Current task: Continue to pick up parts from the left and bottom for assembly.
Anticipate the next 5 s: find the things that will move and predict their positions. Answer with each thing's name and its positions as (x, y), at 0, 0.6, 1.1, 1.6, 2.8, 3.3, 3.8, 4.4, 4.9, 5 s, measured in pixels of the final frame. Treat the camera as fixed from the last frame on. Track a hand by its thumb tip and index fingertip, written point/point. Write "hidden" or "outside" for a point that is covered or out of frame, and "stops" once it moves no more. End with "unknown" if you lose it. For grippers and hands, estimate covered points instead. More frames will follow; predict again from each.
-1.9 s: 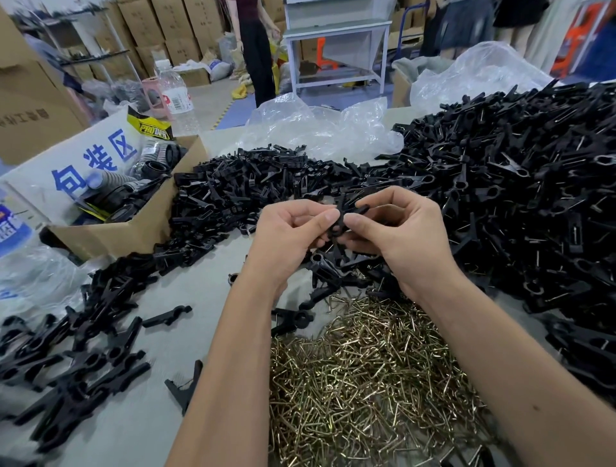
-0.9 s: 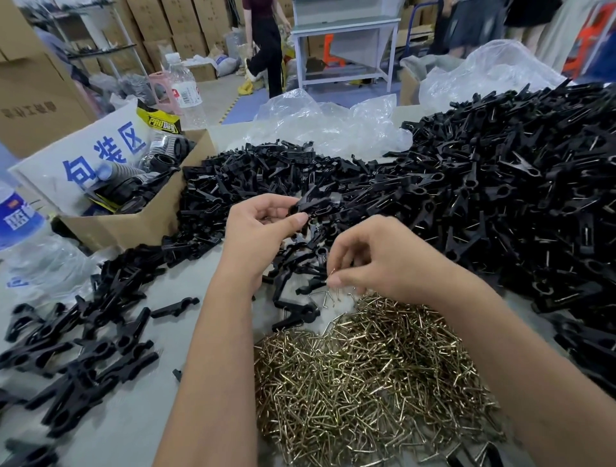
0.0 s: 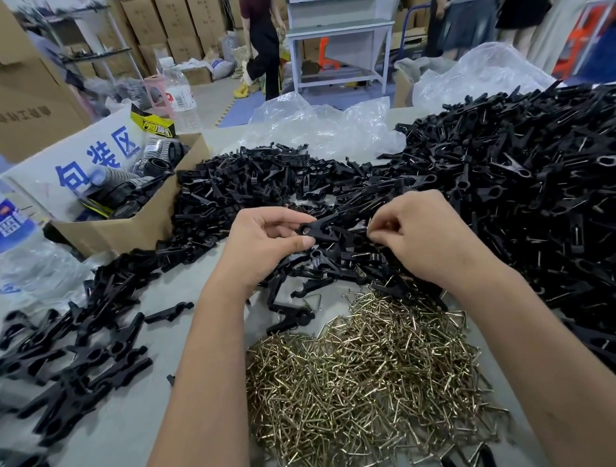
black plastic clip: (321, 231) (337, 228) (338, 226) (340, 224) hidden hidden hidden hidden hidden hidden
brass wire spring: (364, 235) (345, 227) hidden hidden hidden hidden hidden hidden hidden hidden
black plastic clip: hidden hidden hidden hidden (293, 259) (276, 222) (289, 241) (279, 218) (255, 214) (256, 214)
black plastic clip half: hidden hidden hidden hidden hidden (286, 320) (285, 313) (302, 274) hidden hidden
black plastic clip half: hidden hidden hidden hidden (258, 304) (258, 304) (258, 304) (258, 304) (249, 310) (254, 320)
left hand: (314, 242)/(314, 220) (332, 246)/(330, 221) (331, 244)/(333, 217) (334, 243)/(306, 212) (297, 279)/(295, 246) (274, 231)/(277, 225) (290, 250)/(289, 238) (279, 221)/(278, 200) (255, 216)/(252, 193) (255, 218)/(252, 192)
right hand: (371, 230)/(364, 235) (348, 224)/(356, 224) (350, 217)/(360, 222) (357, 207)/(326, 207) (353, 217)/(348, 205) (295, 321)/(299, 306) (290, 309)/(260, 291) (311, 277)/(311, 274) (270, 306)/(247, 303) (266, 317)/(260, 319)

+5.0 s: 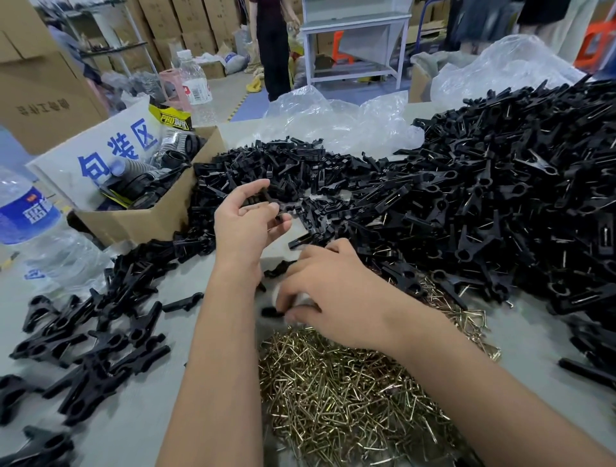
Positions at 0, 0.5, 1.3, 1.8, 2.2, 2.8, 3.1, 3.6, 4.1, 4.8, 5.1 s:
black plastic clip: (272, 207) (287, 211) (350, 209) (358, 210) (364, 211) (307, 193) (307, 192) (298, 191) stops
black plastic clip half: (272, 312) (311, 259) (369, 206) hidden hidden hidden hidden hidden hidden hidden hidden
black plastic clip half: hidden (331, 296) (331, 296) (331, 296) (331, 296) (331, 296) (327, 288) (382, 205) hidden hidden hidden
black plastic clip half: hidden hidden hidden hidden hidden hidden hidden (350, 271) (339, 265) (395, 154) hidden
left hand: (272, 212)/(269, 185) (288, 216)/(284, 195) (346, 222)/(349, 195) (354, 221)/(347, 205) (357, 217)/(354, 214) (303, 207)/(294, 196) (303, 204)/(293, 197) (295, 203)/(286, 197) stops
right hand: (282, 310)/(276, 311) (306, 269)/(306, 265) (364, 217)/(368, 192) (369, 211)/(368, 192) (371, 211)/(385, 204) (326, 282)/(329, 271) (336, 291)/(327, 277) (382, 195)/(383, 190) (315, 277)/(325, 252) (388, 189)/(409, 140) (353, 265)/(335, 256)

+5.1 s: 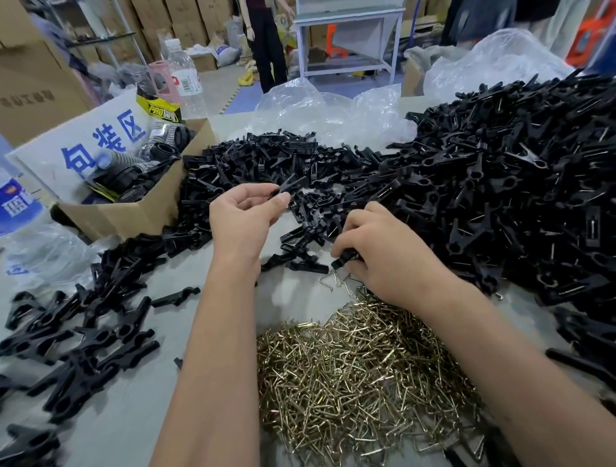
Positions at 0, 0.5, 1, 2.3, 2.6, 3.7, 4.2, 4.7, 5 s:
black plastic clip: (291, 186) (289, 185) (295, 191) (334, 228) (334, 227) (338, 213) (347, 218) (349, 215) (353, 215)
brass wire spring: hidden hidden (322, 254) (342, 223) (340, 222) hidden hidden hidden hidden
left hand: (287, 198)/(278, 190) (286, 196)/(275, 191) (293, 205)/(283, 191) (327, 246)/(321, 221) (329, 246)/(324, 220) (335, 232)/(301, 194) (344, 236)/(305, 205) (342, 232)/(305, 204) (346, 233)/(310, 206)
right hand: (345, 259)/(327, 249) (323, 251)/(326, 246) (314, 251)/(321, 247) (342, 220)/(355, 224) (342, 220)/(352, 226) (357, 205)/(327, 197) (364, 205)/(340, 197) (365, 202)/(344, 194) (370, 202)/(351, 193)

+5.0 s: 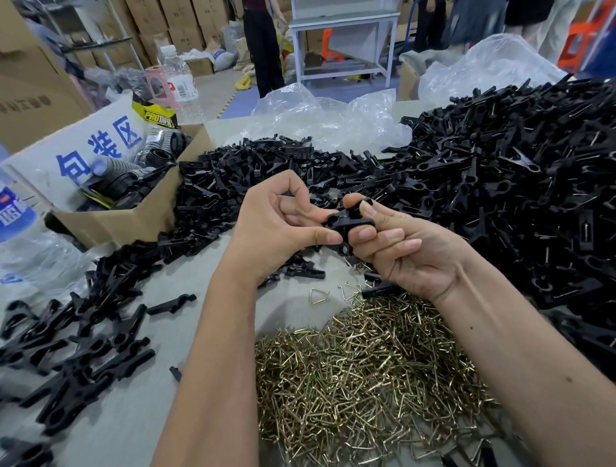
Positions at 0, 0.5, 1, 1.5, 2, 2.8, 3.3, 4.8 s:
black plastic clip: hidden hidden (268, 274) (258, 236) (312, 222) (317, 225) (329, 232) (327, 214)
black plastic clip half: hidden hidden (306, 273) (318, 235) (324, 227) (324, 224) hidden hidden
brass wire spring: (320, 297) (320, 297) (320, 297) (320, 297) (320, 297) (320, 297) (320, 297) (338, 213)
left hand: (342, 239)/(306, 212) (338, 243)/(306, 218) (276, 294)/(267, 267) (265, 235)/(259, 242) (312, 234)/(301, 211) (319, 237)/(306, 203) (316, 239)/(324, 209) (317, 228)/(308, 212)
right hand: (365, 208)/(346, 199) (360, 215)/(348, 207) (355, 201)/(351, 192) (329, 238)/(327, 240) (336, 234)/(318, 237) (339, 229)/(320, 222) (343, 227)/(348, 228) (336, 211)/(345, 211)

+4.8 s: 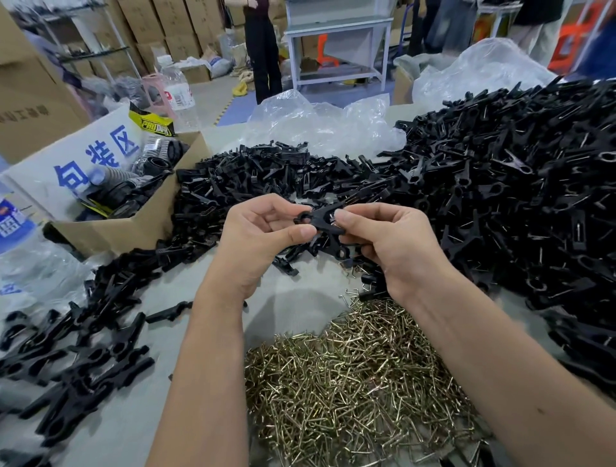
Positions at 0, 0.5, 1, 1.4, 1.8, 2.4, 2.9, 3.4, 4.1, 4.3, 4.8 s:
black plastic clip: (322, 220) (325, 217) (327, 219) (325, 218) (330, 223) (336, 225) (369, 191) hidden hidden hidden hidden
black plastic clip: (257, 266) (257, 266) (257, 266) (257, 266) (257, 266) (257, 266) (257, 266) (262, 260) (320, 218) (337, 217) (341, 223)
black plastic clip half: (285, 267) (285, 267) (285, 267) (285, 267) (285, 267) (285, 267) (285, 267) (273, 253) (341, 220) (345, 215) (348, 219)
left hand: (313, 233)/(304, 217) (325, 231)/(311, 217) (325, 236)/(314, 216) (324, 235)/(313, 214) (333, 244)/(319, 219) (332, 242)/(325, 221) (266, 206)/(264, 204) (271, 269)/(258, 255) (336, 227)/(313, 219) (332, 225)/(328, 202) (337, 232)/(326, 219)
right hand: (332, 216)/(341, 216) (343, 211)/(342, 211) (344, 218)/(342, 216) (338, 205)/(315, 218) (355, 215)/(320, 204) (358, 217)/(329, 206) (367, 191)/(354, 188) (273, 262)/(286, 252) (337, 231)/(344, 223) (340, 233)/(353, 213) (347, 237)/(340, 220)

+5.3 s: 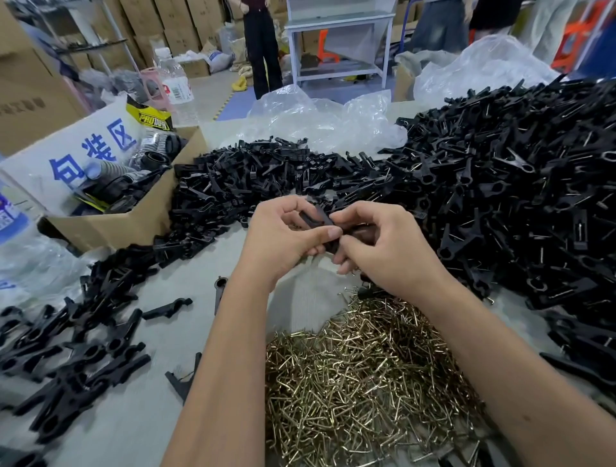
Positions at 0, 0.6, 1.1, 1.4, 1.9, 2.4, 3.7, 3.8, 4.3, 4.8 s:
black plastic clip: (325, 229) (334, 213) (334, 210) (335, 209) (333, 208) (339, 209) (301, 209) (314, 215) (329, 226) (336, 228)
left hand: (340, 233)/(323, 225) (329, 227)/(326, 205) (330, 226)/(319, 210) (328, 224)/(317, 209) (330, 223)/(320, 210) (342, 214)/(332, 205) (304, 229)/(295, 206) (314, 237)/(308, 211) (324, 245)/(318, 220) (327, 245)/(323, 223)
right hand: (344, 236)/(337, 225) (345, 222)/(344, 211) (345, 220)/(345, 211) (347, 218)/(346, 210) (343, 221)/(344, 214) (352, 221)/(345, 214) (338, 219)/(351, 221) (346, 215)/(356, 217) (348, 217)/(356, 221) (346, 220)/(355, 227)

